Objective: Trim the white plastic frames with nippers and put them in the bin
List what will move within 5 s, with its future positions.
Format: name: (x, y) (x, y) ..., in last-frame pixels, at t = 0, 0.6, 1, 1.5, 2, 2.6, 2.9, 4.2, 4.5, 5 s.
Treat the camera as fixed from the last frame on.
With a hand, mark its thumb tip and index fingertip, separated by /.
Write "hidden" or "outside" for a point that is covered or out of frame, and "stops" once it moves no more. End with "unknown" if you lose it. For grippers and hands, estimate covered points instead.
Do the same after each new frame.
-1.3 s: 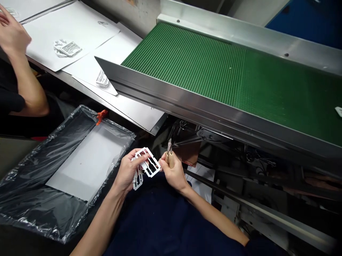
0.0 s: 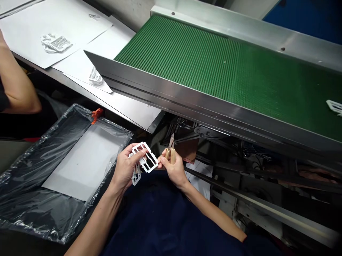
beige-handled nippers: (172, 151) (166, 149) (166, 155) (165, 167) (171, 178) (187, 182) (187, 183) hidden hidden hidden
white plastic frame: (147, 157) (150, 163) (153, 159) (155, 162) (162, 173) (163, 189) (163, 191) hidden hidden hidden
white plastic frame: (136, 171) (138, 176) (135, 155) (138, 155) (153, 158) (160, 166) (161, 167) hidden hidden hidden
left hand: (147, 150)/(145, 147) (152, 155)/(151, 151) (151, 153)/(150, 147) (154, 154)/(155, 153) (165, 161)/(161, 165) (170, 174)/(163, 177) (170, 175)/(164, 177) unknown
right hand: (161, 157)/(163, 155) (156, 159)/(159, 153) (158, 163)/(159, 159) (158, 173)/(159, 166) (160, 185)/(163, 178) (187, 187)/(187, 179) (191, 189)/(186, 179) unknown

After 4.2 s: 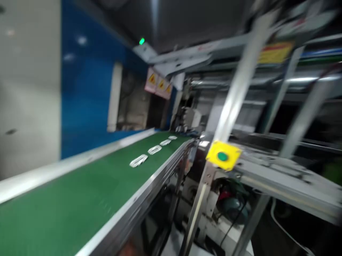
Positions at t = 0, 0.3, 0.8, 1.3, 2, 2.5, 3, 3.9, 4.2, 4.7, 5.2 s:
beige-handled nippers: hidden hidden (212, 180) (212, 194) outside outside outside outside outside outside outside

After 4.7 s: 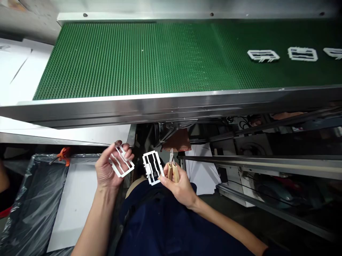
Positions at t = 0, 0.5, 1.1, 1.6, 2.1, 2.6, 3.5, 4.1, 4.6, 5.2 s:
beige-handled nippers: (173, 167) (176, 159) (176, 149) (170, 147) (169, 152) (166, 162) (165, 166) (159, 166) (147, 174) (150, 173)
white plastic frame: (121, 161) (137, 171) (137, 164) (138, 167) (139, 167) (143, 163) (140, 162) (135, 168) (127, 174) (136, 176)
white plastic frame: (153, 168) (153, 162) (152, 160) (153, 159) (153, 160) (156, 163) (156, 170) (151, 171) (139, 178) (137, 174)
left hand: (116, 145)/(122, 144) (149, 157)/(148, 152) (150, 158)/(147, 154) (152, 162)/(152, 158) (153, 162)/(153, 157) (152, 158)/(155, 156) (151, 164)/(152, 166) (147, 168)/(149, 166) (139, 173)/(141, 173) (143, 172)/(145, 170)
right hand: (162, 178)/(167, 175) (166, 167)/(168, 166) (165, 157)/(168, 154) (160, 157)/(162, 153) (162, 159)/(163, 155) (166, 162)/(161, 158) (166, 168)/(161, 165) (161, 168)/(155, 166) (153, 171)/(146, 173) (158, 174)/(152, 171)

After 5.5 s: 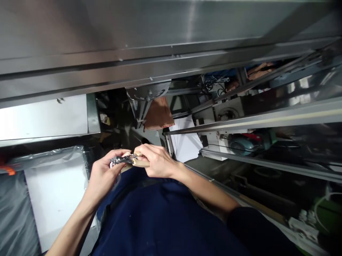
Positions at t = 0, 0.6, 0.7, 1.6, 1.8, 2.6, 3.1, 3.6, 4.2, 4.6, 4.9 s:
beige-handled nippers: (133, 160) (147, 165) (145, 165) (161, 164) (160, 170) (157, 164) (160, 157) (152, 147) (155, 144) (152, 151) (154, 151)
white plastic frame: (105, 168) (117, 167) (117, 166) (111, 170) (117, 179) (120, 173) (120, 170) (129, 172) (118, 183) (117, 183) (115, 182)
white plastic frame: (118, 163) (140, 169) (140, 169) (138, 181) (134, 196) (137, 191) (138, 190) (140, 178) (126, 174) (124, 174) (122, 174)
left hand: (127, 158)/(128, 153) (136, 162)/(134, 157) (135, 161)/(133, 159) (130, 168)/(131, 172) (129, 177)/(127, 185) (135, 172)/(132, 180) (138, 168)/(138, 172) (146, 174)/(144, 159) (120, 157)/(136, 153) (119, 155)/(138, 153) (116, 156)/(135, 153)
right hand: (144, 161)/(136, 158) (144, 168)/(143, 163) (143, 168)/(143, 162) (160, 171)/(158, 164) (163, 175)/(159, 169) (167, 163)/(161, 159) (170, 157)/(173, 158) (146, 156)/(151, 156) (155, 148)/(153, 144) (155, 154)/(153, 146) (157, 153)/(155, 147)

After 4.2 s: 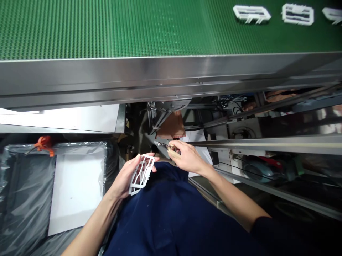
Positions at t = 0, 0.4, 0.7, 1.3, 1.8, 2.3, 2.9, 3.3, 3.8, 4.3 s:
beige-handled nippers: (170, 149) (167, 155) (169, 156) (169, 155) (158, 145) (152, 153) (154, 149) (165, 139) (160, 142) (149, 147)
white plastic frame: (137, 178) (136, 177) (135, 176) (135, 175) (137, 177) (136, 182) (136, 180) (135, 177) (129, 172) (121, 175)
white plastic frame: (143, 171) (142, 171) (141, 170) (141, 170) (145, 170) (145, 174) (145, 173) (142, 170) (135, 165) (128, 165)
left hand: (142, 156)/(153, 155) (141, 154)/(155, 155) (140, 154)/(153, 155) (141, 153)/(153, 154) (149, 152)/(159, 156) (150, 156)/(158, 162) (149, 155)/(159, 161) (145, 153)/(154, 154) (133, 150)/(141, 146) (122, 152)/(130, 147)
right hand: (170, 154)/(169, 149) (170, 159)/(168, 152) (171, 158)/(170, 152) (174, 157)/(174, 157) (158, 153)/(158, 148) (159, 159)/(153, 154) (159, 156)/(154, 150) (169, 145)/(165, 139) (156, 149)/(157, 146) (143, 156)/(146, 154)

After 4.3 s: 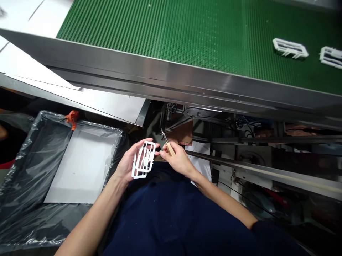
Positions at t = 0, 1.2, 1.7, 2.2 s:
beige-handled nippers: (168, 145) (120, 107) (113, 101) (106, 96)
white plastic frame: (139, 164) (122, 176) (52, 135) outside
white plastic frame: (146, 156) (127, 173) (53, 132) outside
left hand: (144, 143)/(152, 140) (125, 158)/(127, 161) (51, 110)/(57, 114) (15, 33)/outside
right hand: (162, 152)/(164, 151) (116, 111)/(121, 104) unknown

